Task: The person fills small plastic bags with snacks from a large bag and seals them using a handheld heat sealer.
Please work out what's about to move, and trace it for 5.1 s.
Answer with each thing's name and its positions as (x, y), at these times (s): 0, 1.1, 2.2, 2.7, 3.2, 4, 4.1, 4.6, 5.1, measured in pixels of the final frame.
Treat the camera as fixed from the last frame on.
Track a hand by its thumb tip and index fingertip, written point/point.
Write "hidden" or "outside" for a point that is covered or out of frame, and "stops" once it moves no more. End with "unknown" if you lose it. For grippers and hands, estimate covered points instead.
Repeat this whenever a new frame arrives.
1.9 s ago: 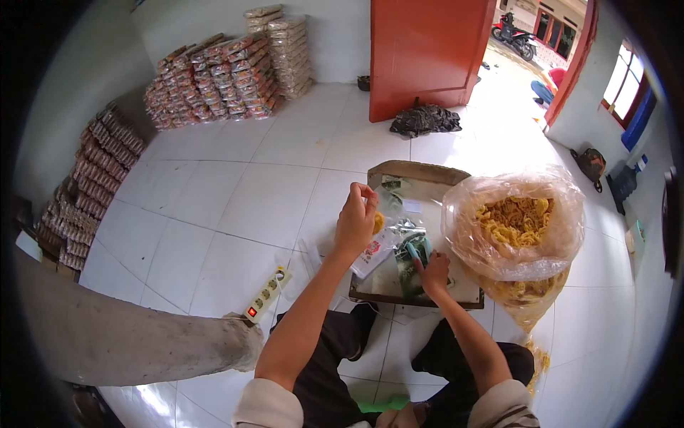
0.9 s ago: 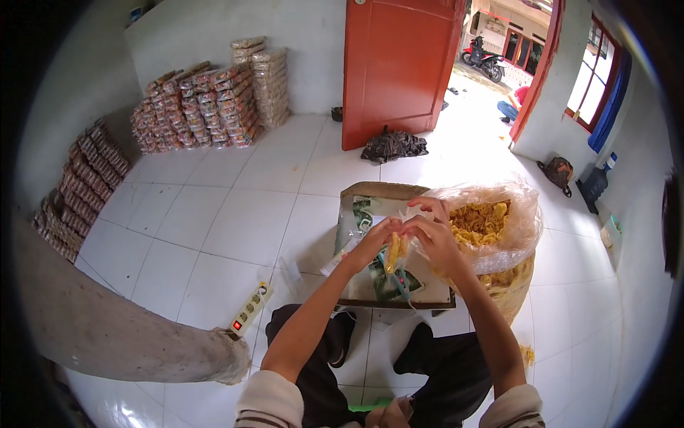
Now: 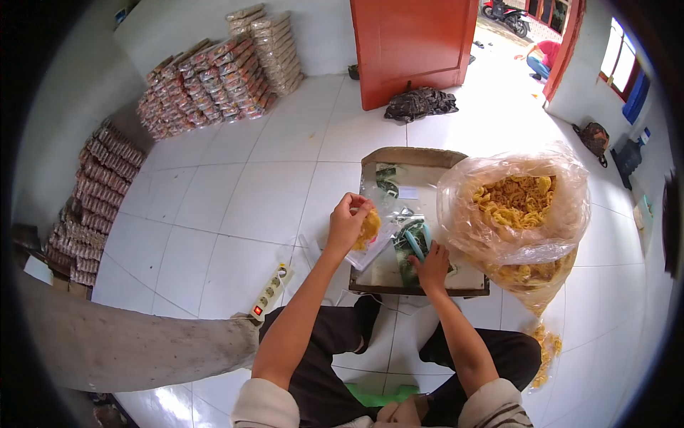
light blue handheld heat sealer: (421, 247) (442, 253) (443, 247) (430, 252) (417, 244) (417, 252) stops
small clear bag of yellow snacks: (369, 224) (390, 236) (398, 230) (372, 211) (374, 215) (564, 320) (551, 337) (536, 344) (533, 339)
left hand: (371, 201)/(366, 204) (401, 215)/(396, 218) (403, 213)/(402, 211) (367, 192)/(364, 194) (371, 192)/(367, 196) (569, 323)/(565, 312) (553, 343)/(551, 331) (531, 349)/(533, 337) (527, 344)/(531, 338)
right hand: (413, 256)/(434, 242) (441, 262)/(437, 238) (441, 254)/(441, 232) (423, 252)/(434, 235) (411, 248)/(430, 236) (573, 327)/(571, 320) (562, 339)/(559, 334) (537, 354)/(544, 351) (532, 354)/(533, 351)

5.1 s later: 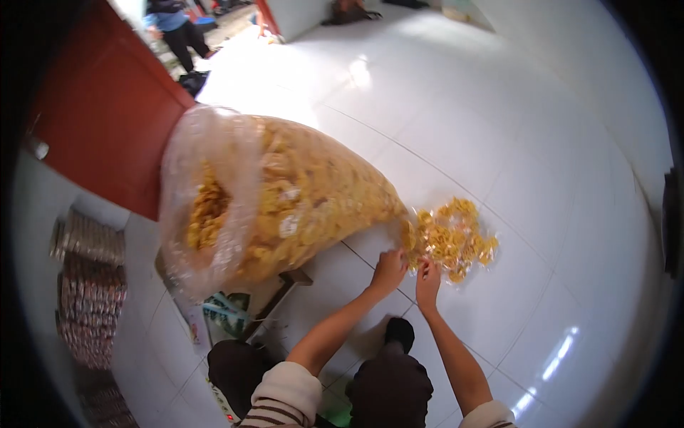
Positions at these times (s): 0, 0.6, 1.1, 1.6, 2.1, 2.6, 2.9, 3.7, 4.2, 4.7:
light blue handheld heat sealer: (226, 308) (226, 308) (226, 308) (224, 299) (209, 299) (137, 302) (162, 302) (218, 315) stops
small clear plastic bag: hidden hidden (189, 301) (189, 301) (189, 301) hidden hidden (189, 299) (176, 302) (144, 296)
left hand: (405, 263)/(404, 251) (197, 321)/(200, 315) (233, 315)/(232, 315) (229, 309)/(228, 313) (223, 306)/(221, 308) (152, 323)/(140, 317) (174, 313)/(167, 309) (189, 308)/(181, 303) (182, 312)/(170, 300) (137, 307)/(139, 309)
right hand: (421, 265)/(420, 260) (218, 316)/(216, 314) (244, 316)/(222, 304) (242, 316)/(225, 305) (217, 307)/(220, 304) (147, 308)/(149, 302) (176, 307)/(175, 299) (200, 303)/(195, 296) (180, 306)/(175, 305) (142, 286)/(142, 281)

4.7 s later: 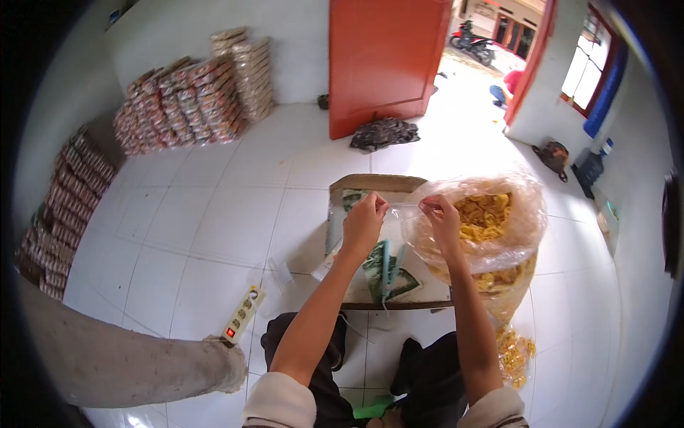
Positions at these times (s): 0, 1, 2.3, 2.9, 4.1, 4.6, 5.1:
small clear plastic bag: (403, 210) (441, 238) (441, 248) (449, 244) (447, 216) (436, 211) (445, 210)
left hand: (386, 207)/(380, 208) (437, 231)/(425, 228) (421, 247)/(414, 244) (429, 248)/(431, 230) (439, 223)/(440, 210) (432, 220)/(431, 206) (440, 222)/(435, 206)
right hand: (421, 206)/(424, 203) (454, 236)/(455, 231) (480, 252)/(465, 243) (484, 248)/(472, 242) (466, 220)/(465, 218) (456, 222)/(455, 219) (475, 192)/(477, 190)

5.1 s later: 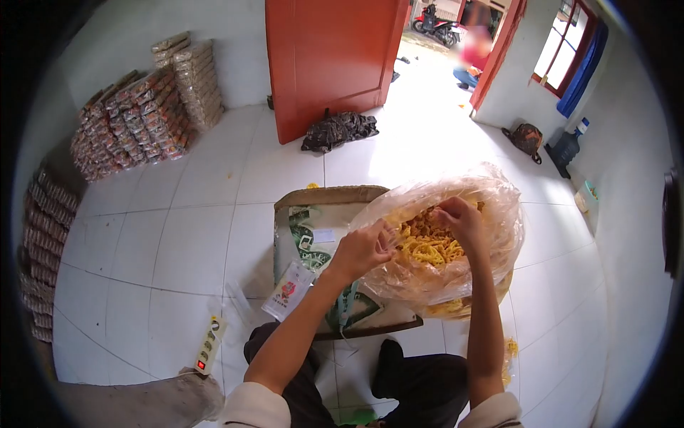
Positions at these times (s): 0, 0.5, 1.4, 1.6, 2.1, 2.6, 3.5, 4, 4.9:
small clear plastic bag: (398, 238) (407, 254) (426, 238) (422, 235) (419, 240) (413, 242) (418, 251) (419, 248) (423, 231)
round yellow snack piece: hidden hidden hidden (447, 236) (453, 226) (444, 230) (423, 247) hidden hidden
left hand: (391, 254)/(385, 235) (410, 268)/(400, 238) (410, 256)/(409, 237) (407, 258)/(405, 237) (412, 269)/(405, 238) (404, 271)/(399, 241) (407, 275)/(402, 246) (425, 271)/(415, 225) (411, 250)/(409, 227)
right hand: (435, 212)/(438, 209) (415, 248)/(416, 242) (440, 248)/(445, 246) (446, 239)/(452, 238) (464, 228)/(470, 218) (457, 234)/(460, 221) (436, 244)/(437, 235) stops

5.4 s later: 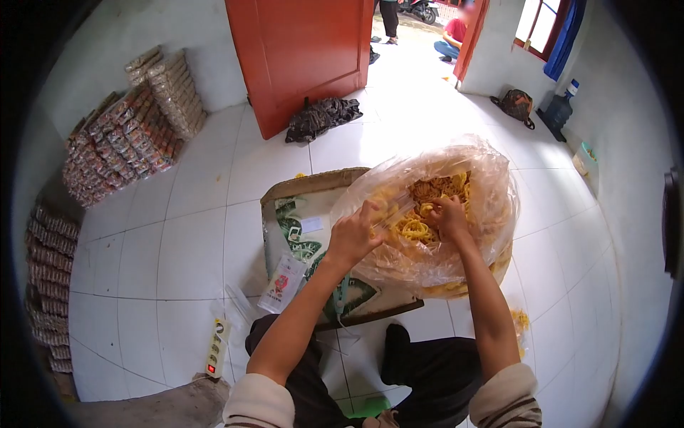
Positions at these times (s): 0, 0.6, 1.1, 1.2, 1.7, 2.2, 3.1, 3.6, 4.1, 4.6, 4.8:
small clear plastic bag: (393, 209) (404, 213) (411, 215) (412, 215) (406, 217) (403, 218) (380, 218) (379, 222) (384, 219) (391, 211) (405, 205)
round yellow snack piece: (430, 210) (437, 204) (440, 203) (437, 208) (406, 221) hidden hidden hidden hidden hidden hidden
round yellow snack piece: hidden hidden hidden hidden hidden hidden (409, 190) (397, 208) (385, 218) hidden hidden
left hand: (379, 235)/(373, 208) (395, 241)/(388, 213) (401, 243)/(393, 212) (401, 245)/(393, 214) (407, 243)/(394, 205) (405, 239)/(399, 225) (382, 239)/(369, 225) (384, 239)/(374, 225) (389, 238)/(384, 218) (390, 223)/(385, 207) (403, 218)/(399, 206)
right hand: (433, 212)/(431, 203) (444, 199)/(443, 192) (452, 194)/(455, 184) (446, 200)/(449, 191) (424, 209)/(427, 201) (421, 208)/(418, 201) (412, 187)/(421, 184) (395, 210)/(397, 208) (399, 204)/(398, 201) (417, 198)/(415, 194) (439, 193)/(436, 187)

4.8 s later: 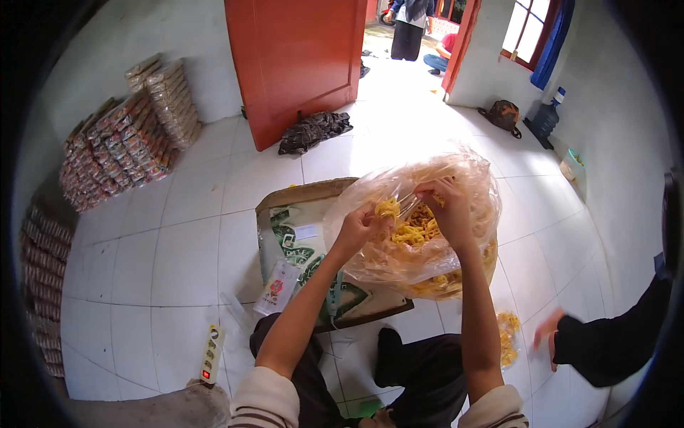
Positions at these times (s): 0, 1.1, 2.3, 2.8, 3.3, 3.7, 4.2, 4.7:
small clear plastic bag: (392, 208) (371, 219) (403, 217) (404, 222) (378, 219) (360, 234) (350, 222) (316, 213)
left hand: (391, 220)/(387, 210) (372, 232)/(364, 223) (401, 236)/(400, 214) (400, 235)/(393, 204) (381, 229)/(379, 205) (362, 212)/(365, 201) (338, 202)/(352, 204) (294, 198)/(307, 202)
right hand: (423, 196)/(420, 190) (394, 222)/(398, 216) (416, 198)/(414, 190) (415, 193)/(415, 193) (395, 198)/(397, 194) (375, 205)/(375, 200) (369, 201)/(371, 197) (324, 205)/(331, 191)

